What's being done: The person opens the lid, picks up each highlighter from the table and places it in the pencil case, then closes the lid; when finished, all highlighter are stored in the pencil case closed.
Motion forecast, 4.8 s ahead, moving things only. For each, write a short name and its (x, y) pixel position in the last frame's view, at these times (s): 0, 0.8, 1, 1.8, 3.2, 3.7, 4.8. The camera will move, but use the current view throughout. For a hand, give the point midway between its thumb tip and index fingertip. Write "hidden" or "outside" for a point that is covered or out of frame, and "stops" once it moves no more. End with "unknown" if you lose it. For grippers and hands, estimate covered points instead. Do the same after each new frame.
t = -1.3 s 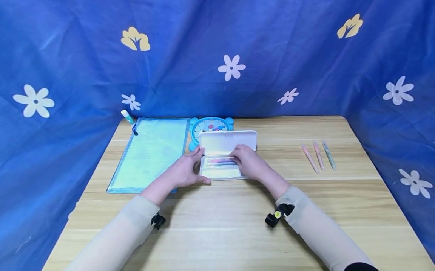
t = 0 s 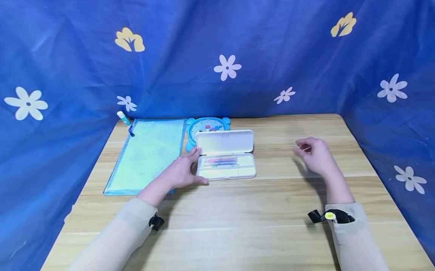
pastel orange highlighter: (306, 156) (306, 155) (305, 156) (295, 145) (224, 160) (221, 168) (220, 172)
right hand: (285, 146) (296, 159) (296, 160) (288, 149) (220, 163) (212, 170) (212, 171)

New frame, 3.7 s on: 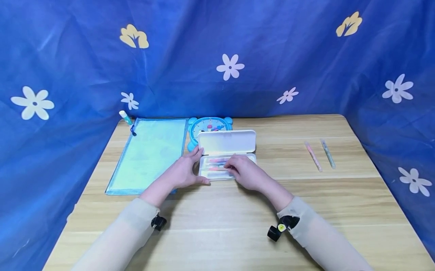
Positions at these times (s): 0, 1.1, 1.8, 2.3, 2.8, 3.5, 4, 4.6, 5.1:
pastel pink highlighter: (313, 157) (313, 157) (313, 157) (313, 157) (313, 157) (311, 155) (307, 151) (300, 141) (281, 139)
right hand: (214, 170) (215, 172) (245, 155) (273, 148) (299, 151) (303, 161) (302, 159) (295, 148) (275, 145)

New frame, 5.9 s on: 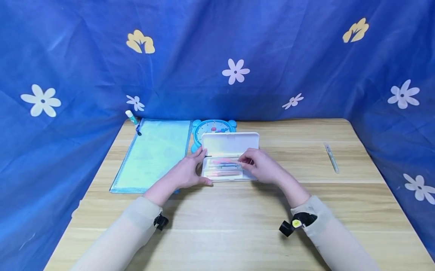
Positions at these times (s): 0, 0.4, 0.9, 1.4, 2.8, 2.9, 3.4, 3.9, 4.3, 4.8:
pastel pink highlighter: (230, 162) (224, 172) stops
pastel green highlighter: (332, 158) (332, 158) (332, 158) (332, 158) (334, 159) (334, 159) (329, 155) (323, 148) (306, 143) (282, 144)
right hand: (228, 165) (218, 174) (217, 176) (224, 170) (323, 156) (325, 156) (322, 160) (316, 151) (300, 146) (274, 146)

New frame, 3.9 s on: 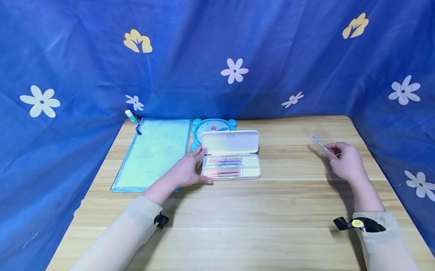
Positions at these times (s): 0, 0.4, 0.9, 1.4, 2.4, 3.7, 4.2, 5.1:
pastel green highlighter: (323, 146) (305, 140) (281, 142) (250, 148) (223, 169) (224, 172) stops
right hand: (316, 149) (300, 144) (274, 144) (243, 150) (215, 170) (219, 164) (235, 147) (246, 131)

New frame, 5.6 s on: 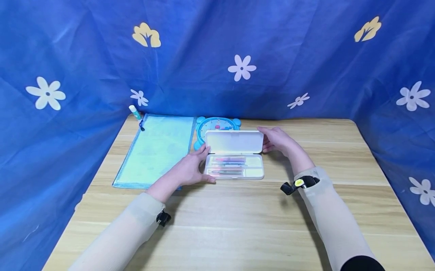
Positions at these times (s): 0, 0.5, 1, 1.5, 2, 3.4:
white pencil case: (235, 154) (234, 155) (234, 156) (234, 157) (234, 159) (234, 165)
right hand: (246, 135) (247, 135) (246, 137) (247, 140) (247, 144) (245, 163)

